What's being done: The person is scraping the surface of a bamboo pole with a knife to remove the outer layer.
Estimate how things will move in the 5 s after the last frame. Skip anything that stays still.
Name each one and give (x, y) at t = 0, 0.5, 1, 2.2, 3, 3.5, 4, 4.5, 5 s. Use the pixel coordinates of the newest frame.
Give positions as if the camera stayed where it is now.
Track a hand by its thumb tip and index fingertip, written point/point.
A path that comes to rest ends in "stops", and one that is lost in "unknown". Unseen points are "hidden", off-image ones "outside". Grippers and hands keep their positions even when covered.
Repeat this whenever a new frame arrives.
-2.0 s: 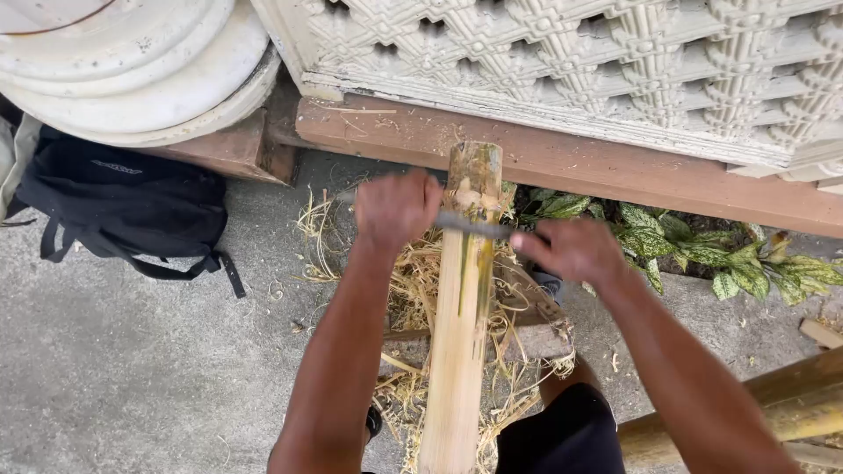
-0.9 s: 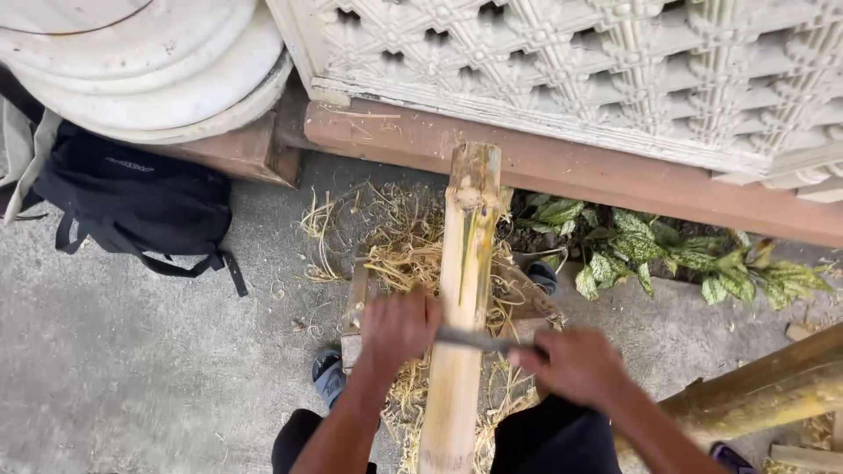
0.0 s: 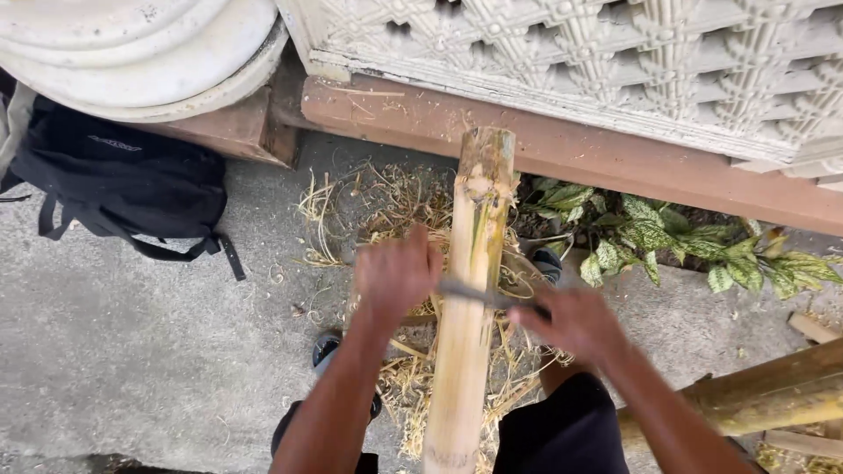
long dark-handled knife: (482, 296) (485, 203) (489, 366) (489, 197) (488, 217) (506, 309) (508, 340) (512, 321) (502, 261)
left hand: (430, 244)/(415, 255) (444, 152)/(423, 161) (426, 317)/(419, 324) (438, 158)/(419, 155) (436, 167)/(421, 170) (433, 273)/(427, 292) (437, 298)/(433, 308) (445, 287)/(437, 293) (436, 218)/(424, 219)
right hand: (513, 318)/(535, 314) (523, 226)/(550, 238) (517, 383)/(544, 385) (520, 226)/(553, 236) (518, 234)/(557, 239) (537, 327)/(571, 320) (538, 356)/(576, 363) (537, 337)/(571, 341) (529, 278)/(567, 293)

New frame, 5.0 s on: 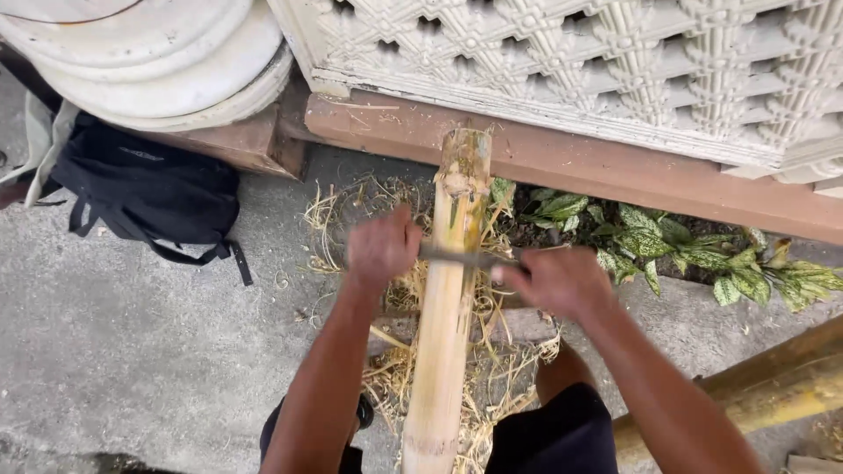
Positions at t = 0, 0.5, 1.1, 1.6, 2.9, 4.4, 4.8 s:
long dark-handled knife: (474, 259) (480, 339) (470, 320) (464, 286) (471, 303) (474, 287) (470, 262)
left hand: (411, 219)/(402, 221) (411, 301)/(403, 316) (411, 282)/(398, 294) (411, 247)/(398, 248) (408, 266)/(399, 279) (416, 250)/(399, 254) (415, 226)/(402, 233)
right hand: (499, 275)/(537, 290) (507, 349)/(542, 344) (497, 334)/(523, 337) (493, 301)/(520, 310) (496, 313)/(528, 318) (501, 298)/(529, 303) (500, 272)/(536, 288)

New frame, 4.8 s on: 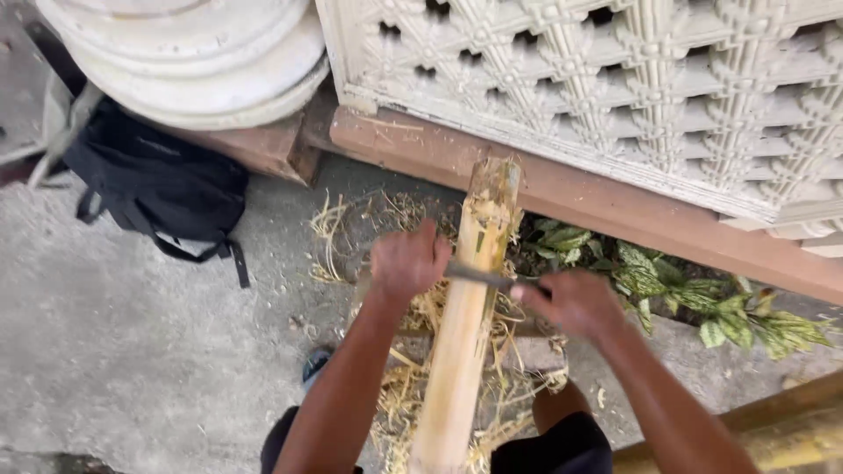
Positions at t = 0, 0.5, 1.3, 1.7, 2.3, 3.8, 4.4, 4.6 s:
long dark-handled knife: (490, 279) (490, 229) (504, 252) (501, 249) (497, 258) (496, 343) (488, 375) (500, 294)
left hand: (440, 239)/(425, 244) (433, 197)/(421, 202) (433, 217)/(420, 234) (434, 225)/(424, 247) (430, 226)/(425, 246) (432, 298)/(415, 321) (419, 330)/(410, 347) (442, 256)/(425, 277)
right hand: (519, 293)/(550, 311) (515, 246)/(559, 249) (539, 267)/(581, 282) (536, 270)/(584, 291) (531, 275)/(576, 297) (531, 360)/(562, 369) (526, 385)/(559, 391) (533, 309)/(574, 327)

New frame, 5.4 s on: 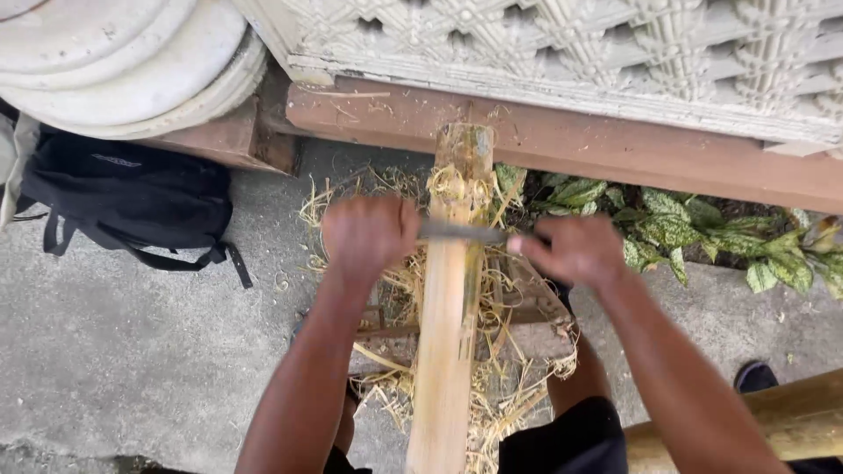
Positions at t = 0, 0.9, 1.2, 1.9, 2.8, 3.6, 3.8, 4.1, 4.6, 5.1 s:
long dark-handled knife: (472, 233) (496, 315) (485, 244) (498, 320) (467, 235) (472, 132) (476, 177) (481, 187) (475, 187) (478, 235)
left hand: (406, 199)/(389, 224) (416, 291)/(414, 317) (407, 220)/(406, 243) (419, 289)/(412, 310) (384, 206)/(373, 227) (448, 130)/(394, 127) (447, 171)/(396, 175) (454, 179)/(407, 183) (446, 174)/(401, 182) (459, 222)/(404, 227)
right hand: (513, 242)/(553, 256) (523, 326)/(576, 336) (515, 251)/(576, 273) (536, 333)/(597, 348) (520, 250)/(527, 232) (499, 145)/(530, 159) (506, 186)/(528, 198) (510, 193)/(534, 207) (504, 192)/(529, 205) (518, 231)/(540, 251)

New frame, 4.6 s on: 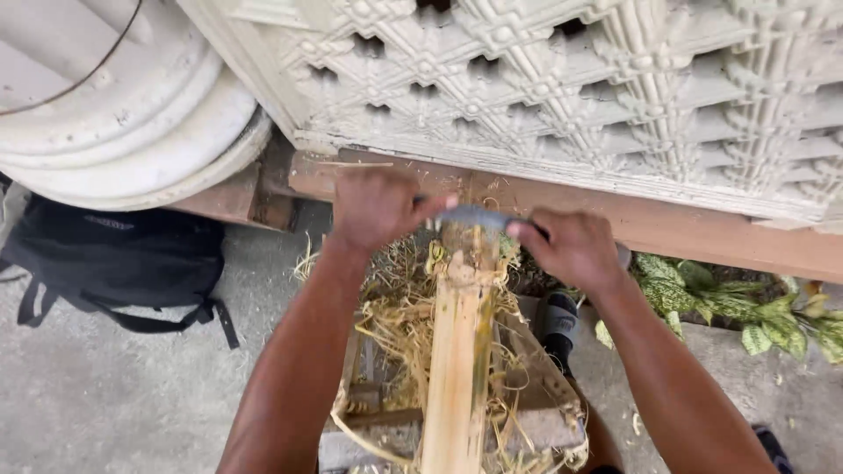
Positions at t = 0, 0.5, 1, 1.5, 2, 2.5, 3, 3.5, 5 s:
long dark-handled knife: (479, 217) (482, 268) (478, 259) (470, 186) (476, 250) (476, 232) (477, 235) (473, 210) (478, 159)
left hand: (448, 208)/(400, 211) (462, 260)/(403, 261) (418, 258)/(395, 242) (405, 181)/(386, 178) (405, 242)/(388, 240) (400, 215)/(387, 231) (399, 231)/(388, 237) (396, 200)/(383, 199) (410, 191)/(388, 208)
right hand: (510, 222)/(537, 233) (524, 261)/(547, 280) (547, 264)/(556, 241) (536, 207)/(542, 213) (546, 237)/(550, 239) (547, 229)/(556, 236) (548, 241)/(568, 247) (542, 200)/(563, 209) (549, 232)/(558, 231)

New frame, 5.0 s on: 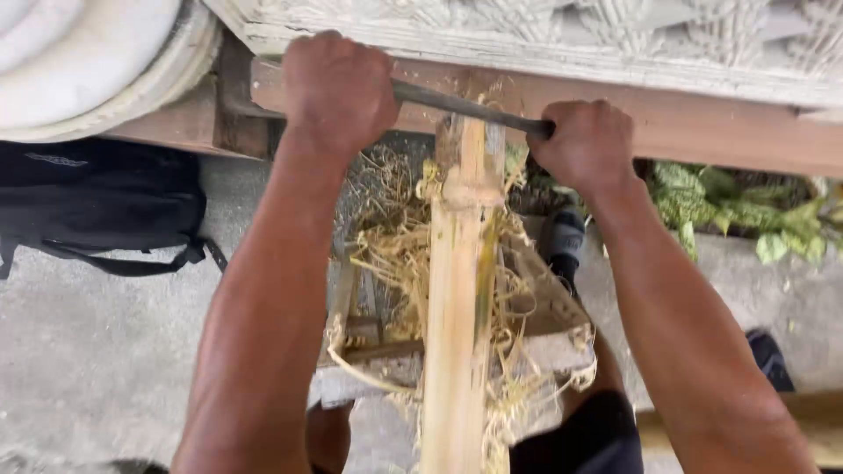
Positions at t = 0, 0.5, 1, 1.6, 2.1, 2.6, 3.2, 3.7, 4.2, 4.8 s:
long dark-handled knife: (456, 105) (477, 165) (479, 145) (483, 209) (455, 169) (438, 106) (451, 203) (459, 162) (494, 203) (483, 141)
left hand: (382, 147)/(359, 168) (385, 162)/(372, 168) (387, 159)/(378, 157) (382, 195)/(378, 193) (365, 171)/(361, 177) (347, 106)/(342, 108) (374, 178)/(349, 192) (382, 150)/(368, 162) (404, 212)/(393, 226) (403, 151)/(393, 169)
right hand: (537, 184)/(547, 182) (553, 164)/(579, 173) (574, 183)/(584, 155) (554, 196)/(585, 193) (529, 169)/(548, 153) (511, 114)/(534, 119) (511, 204)/(532, 206) (536, 166)/(546, 170) (581, 199)/(605, 199) (565, 143)/(608, 148)

